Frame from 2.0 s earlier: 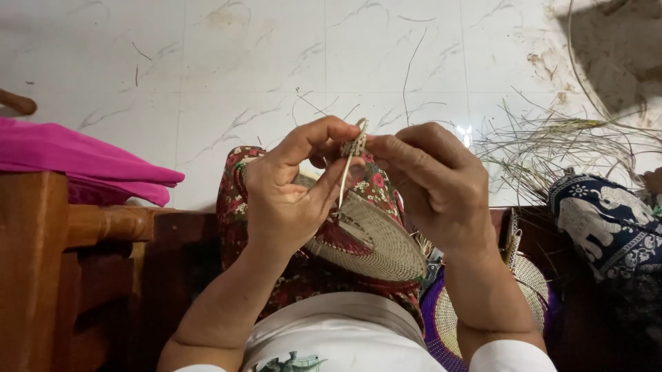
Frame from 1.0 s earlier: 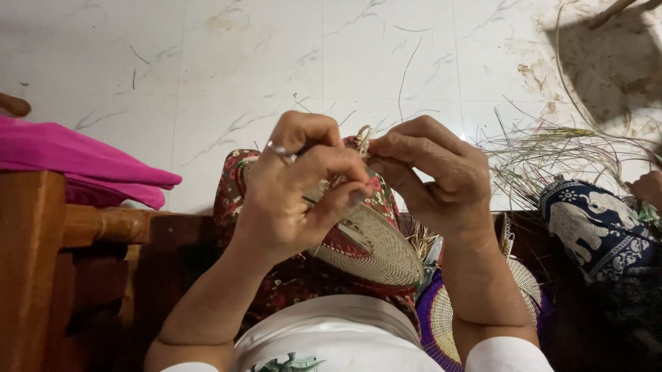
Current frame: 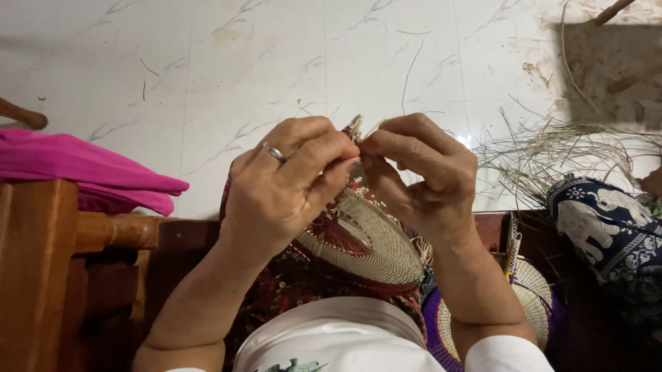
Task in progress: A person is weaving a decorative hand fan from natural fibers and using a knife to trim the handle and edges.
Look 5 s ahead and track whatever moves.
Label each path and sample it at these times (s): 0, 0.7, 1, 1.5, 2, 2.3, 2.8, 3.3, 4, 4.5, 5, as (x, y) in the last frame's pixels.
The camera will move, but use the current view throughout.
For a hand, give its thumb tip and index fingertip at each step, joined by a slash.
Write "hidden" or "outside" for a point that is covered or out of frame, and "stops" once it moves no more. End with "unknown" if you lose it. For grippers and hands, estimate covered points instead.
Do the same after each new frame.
small wooden weaving pick: hidden hidden hidden hidden (389, 145) (387, 146) (382, 146) (380, 148) (382, 148) (379, 151) (376, 154)
left hand: (354, 157)/(350, 144) (323, 140)/(325, 143) (326, 141)/(322, 144) (327, 135)/(325, 135) (336, 131)/(330, 135) (339, 135)/(337, 133) (323, 132)/(321, 132) (330, 138)/(323, 138) (334, 132)/(330, 134) (338, 134)/(333, 134) (349, 139)/(339, 132)
right hand: (369, 152)/(364, 145) (349, 153)/(366, 139) (351, 150)/(368, 139) (354, 154)/(368, 127) (359, 153)/(364, 125) (356, 154)/(363, 127) (353, 151)/(360, 127) (353, 152)/(360, 130) (351, 149)/(355, 134) (359, 155)/(360, 132) (360, 160)/(365, 125)

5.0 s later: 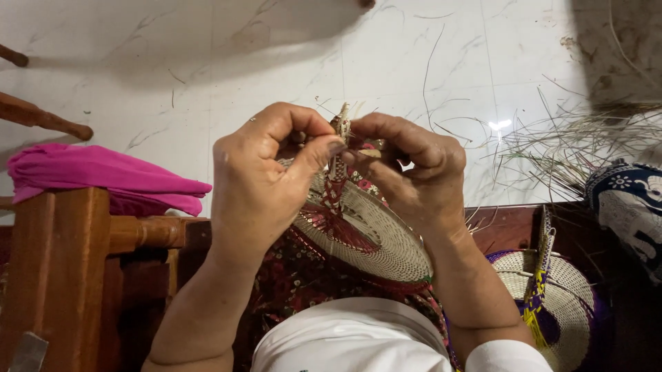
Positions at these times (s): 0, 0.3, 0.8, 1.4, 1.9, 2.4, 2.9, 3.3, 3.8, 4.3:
woven straw fan with red center: (350, 231) (347, 233) (337, 234) (293, 202) (253, 121) (231, 126) (274, 180) (303, 188) (295, 201) (294, 208)
small wooden weaving pick: (372, 153) (374, 152) (395, 125) hidden hidden hidden hidden hidden hidden hidden
left hand: (339, 140)/(328, 134) (345, 147)/(334, 135) (348, 161)/(348, 111) (195, 80)/(168, 44) (117, 210)/(102, 192) (204, 272)/(187, 242) (304, 265)/(294, 256) (335, 270)/(331, 266) (329, 268)/(325, 258) (335, 265)/(332, 264)
right hand: (356, 160)/(359, 124) (357, 144)/(363, 135) (375, 125)/(369, 134) (392, 214)/(361, 186) (361, 167)/(359, 161) (332, 121)/(341, 130) (550, 226)/(530, 225) (477, 279)/(481, 281) (445, 291)/(472, 280) (479, 282)/(479, 289)

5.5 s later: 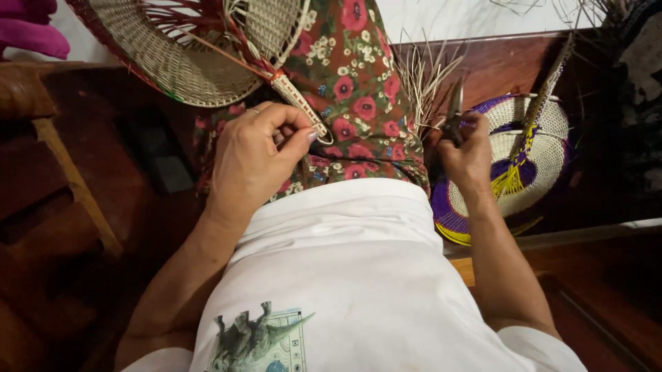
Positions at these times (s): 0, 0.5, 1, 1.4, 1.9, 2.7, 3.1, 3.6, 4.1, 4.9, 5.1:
woven straw fan with red center: (202, 36) (198, 41) (193, 40) (194, 37) (193, 37) (189, 29) outside outside outside (0, 226) outside
black-handled knife: (454, 119) (368, 141) (359, 137) (357, 140) (355, 137) (363, 130) (460, 133) (443, 142) (321, 103) (228, 107) (213, 102)
left hand: (308, 134)/(305, 132) (313, 139)/(309, 138) (313, 139)/(310, 135) (315, 138)/(309, 134) (316, 139)/(311, 134) (292, 113)/(296, 95) (17, 49)/outside (85, 138)/(140, 177) (150, 95)/(167, 98) (154, 112)/(131, 113) (126, 113)/(109, 110)
right hand: (445, 145)/(463, 120) (386, 157)/(376, 128) (373, 152)/(364, 124) (374, 155)/(362, 127) (374, 161)/(362, 130) (376, 147)/(368, 121) (451, 147)/(448, 132) (455, 155)/(437, 111) (305, 105)/(274, 52) (178, 86)/(174, 97) (152, 86)/(144, 90)

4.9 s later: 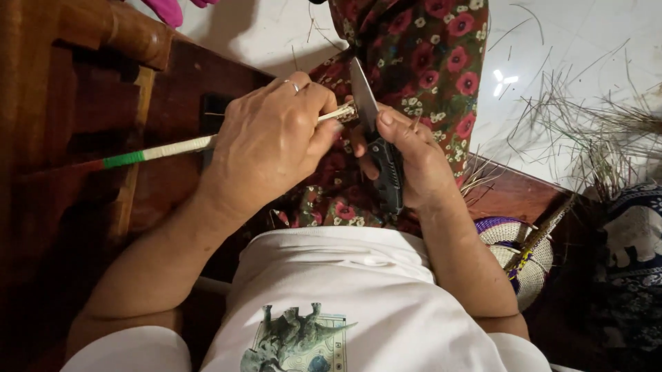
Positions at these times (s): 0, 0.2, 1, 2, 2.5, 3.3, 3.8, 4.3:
woven straw fan with red center: (181, 148) (179, 152) (180, 157) (256, 181) hidden outside hidden outside
black-handled knife: (375, 139) (381, 133) (380, 130) (415, 101) hidden hidden hidden hidden
small wooden weaving pick: hidden hidden hidden hidden hidden hidden outside (495, 338)
left hand: (334, 121)/(321, 114) (331, 115)/(325, 108) (327, 110)/(318, 104) (302, 87)/(321, 13) unknown
right hand: (381, 116)/(353, 117) (387, 113)/(351, 107) (392, 126)/(351, 98) (413, 91)/(390, 55) (466, 209)/(475, 212) outside/(293, 270) outside (330, 266)/(375, 271)

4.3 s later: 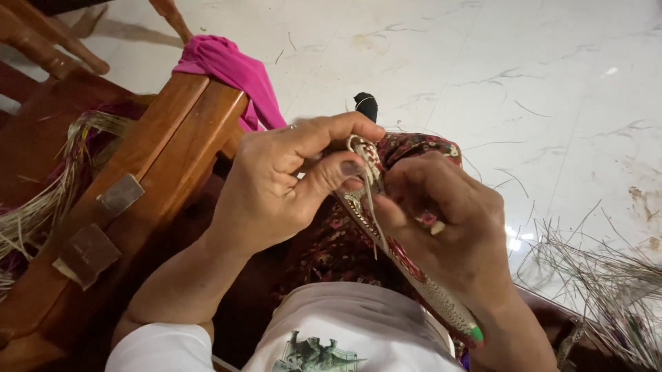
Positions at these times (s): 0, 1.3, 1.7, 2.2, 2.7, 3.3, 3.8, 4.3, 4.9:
woven straw fan with red center: (398, 253) (424, 249) (441, 255) (439, 249) (438, 246) (438, 244) (437, 246) (435, 245) (438, 253)
left hand: (361, 167)/(373, 136) (409, 148)/(416, 124) (432, 188)/(433, 151) (423, 146)/(422, 140) (410, 139)/(414, 136) (415, 144)/(415, 142) (412, 142)/(412, 138) (417, 150)/(432, 133) (409, 165)/(399, 159)
right hand: (377, 199)/(392, 200) (416, 190)/(417, 206) (442, 193)/(432, 194) (447, 183)/(426, 186) (429, 176)/(423, 159) (426, 180)/(421, 157) (416, 173)/(417, 160) (410, 174)/(413, 156) (402, 175)/(411, 163)

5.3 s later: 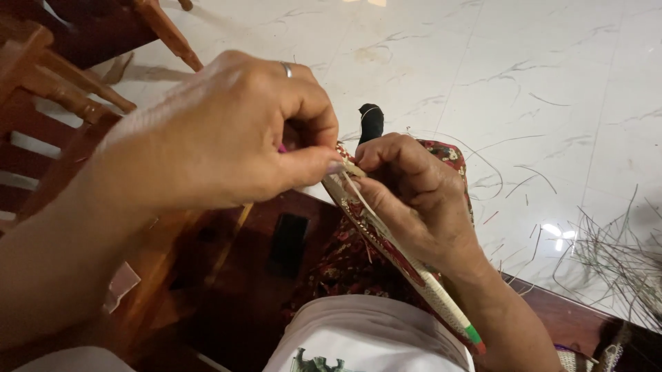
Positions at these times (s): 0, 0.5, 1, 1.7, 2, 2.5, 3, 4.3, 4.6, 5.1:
woven straw fan with red center: (393, 253) (392, 247) (390, 244) (388, 246) (387, 248) (387, 246) (389, 247) (404, 243) stops
small wooden weaving pick: hidden hidden hidden hidden (394, 166) (392, 170) (389, 186) (417, 177) hidden hidden
left hand: (329, 165)/(318, 168) (320, 150)/(318, 169) (323, 144)/(312, 169) (326, 144)/(316, 173) (341, 160)/(320, 163) (346, 153)/(339, 153) (354, 159)/(350, 153) (372, 143)/(369, 135) (359, 129)/(360, 122) (368, 125)/(370, 126)
right hand: (357, 179)/(364, 172) (355, 176)/(367, 169) (354, 176)/(372, 170) (353, 179)/(371, 173) (347, 180)/(366, 166) (358, 171)/(366, 163) (363, 161)/(368, 164) (383, 178)/(392, 177) (396, 166)/(390, 161) (383, 170)/(383, 144)

